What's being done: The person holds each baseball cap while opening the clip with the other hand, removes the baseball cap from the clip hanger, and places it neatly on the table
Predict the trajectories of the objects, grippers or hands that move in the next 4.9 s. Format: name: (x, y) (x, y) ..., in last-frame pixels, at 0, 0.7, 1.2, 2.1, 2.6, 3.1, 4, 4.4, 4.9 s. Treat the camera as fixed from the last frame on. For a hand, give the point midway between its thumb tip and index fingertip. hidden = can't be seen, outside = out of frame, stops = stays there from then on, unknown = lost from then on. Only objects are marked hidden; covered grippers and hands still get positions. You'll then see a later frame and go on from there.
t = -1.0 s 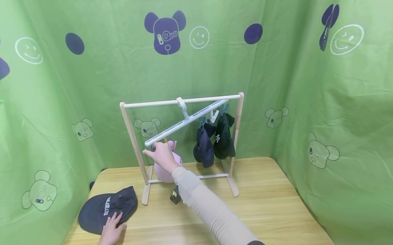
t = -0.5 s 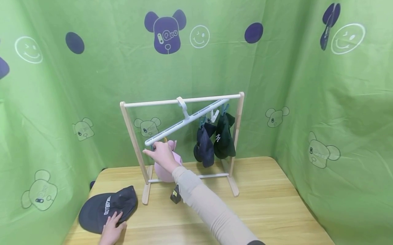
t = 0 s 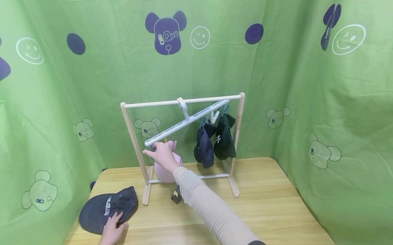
left hand: (136, 215) (133, 211) (130, 207) (132, 196) (135, 189) (141, 180) (152, 171) (156, 167) (162, 165)
right hand: (159, 152) (159, 151) (158, 152) (158, 150) (160, 143) (162, 141) (168, 133) stops

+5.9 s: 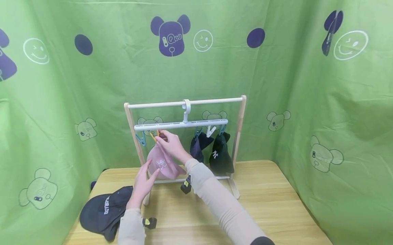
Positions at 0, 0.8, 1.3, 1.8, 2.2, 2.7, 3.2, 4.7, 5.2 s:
pink baseball cap: (163, 163) (165, 166) (166, 166) (166, 166) (166, 166) (166, 168) stops
left hand: (165, 163) (167, 155) (168, 151) (169, 151) (169, 151) (168, 153) (168, 154) (168, 156) (167, 158)

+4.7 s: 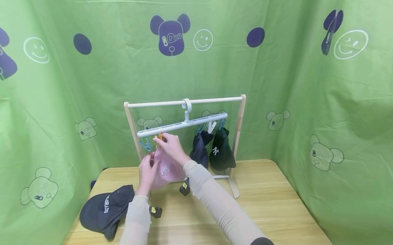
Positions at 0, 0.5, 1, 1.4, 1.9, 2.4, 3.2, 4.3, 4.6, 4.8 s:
pink baseball cap: (166, 169) (166, 170) (165, 170) (163, 172) (160, 173) (156, 176) (149, 179) (141, 187) (140, 189) (139, 191)
left hand: (168, 155) (167, 157) (167, 159) (166, 160) (164, 161) (160, 163) (156, 164) (152, 168) stops

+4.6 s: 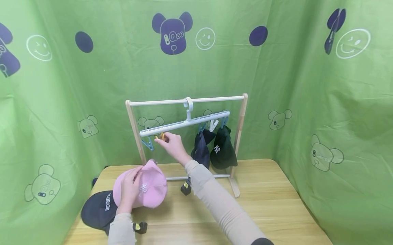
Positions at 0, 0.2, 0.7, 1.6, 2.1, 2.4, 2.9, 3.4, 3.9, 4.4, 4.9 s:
pink baseball cap: (141, 187) (141, 189) (139, 192) (136, 198) (136, 200) (135, 200) (136, 201) (137, 201) (138, 202) stops
left hand: (153, 168) (152, 169) (152, 171) (152, 176) (153, 177) (152, 178) (153, 178) (155, 179) (153, 181) (151, 185) (150, 188)

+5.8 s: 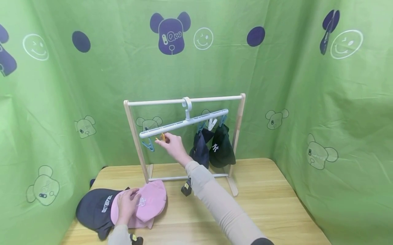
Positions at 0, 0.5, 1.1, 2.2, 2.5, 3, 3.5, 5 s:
left hand: (150, 190) (150, 190) (151, 186) (162, 177) (164, 176) (166, 175) (170, 172) (186, 159)
right hand: (169, 141) (169, 141) (169, 141) (168, 139) (168, 140) (172, 142) (179, 138) (207, 130)

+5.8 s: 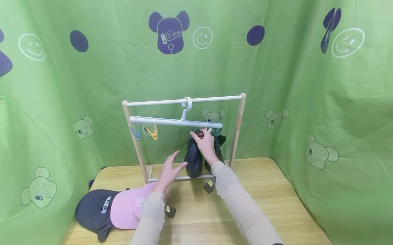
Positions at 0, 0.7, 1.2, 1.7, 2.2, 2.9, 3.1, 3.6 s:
pale blue clip hanger: (181, 123) (178, 124) (175, 124) stops
left hand: (193, 155) (197, 153) (198, 150) (198, 148) (195, 148) (195, 151) stops
right hand: (204, 131) (202, 132) (200, 132) (198, 132) (197, 133) (197, 135) stops

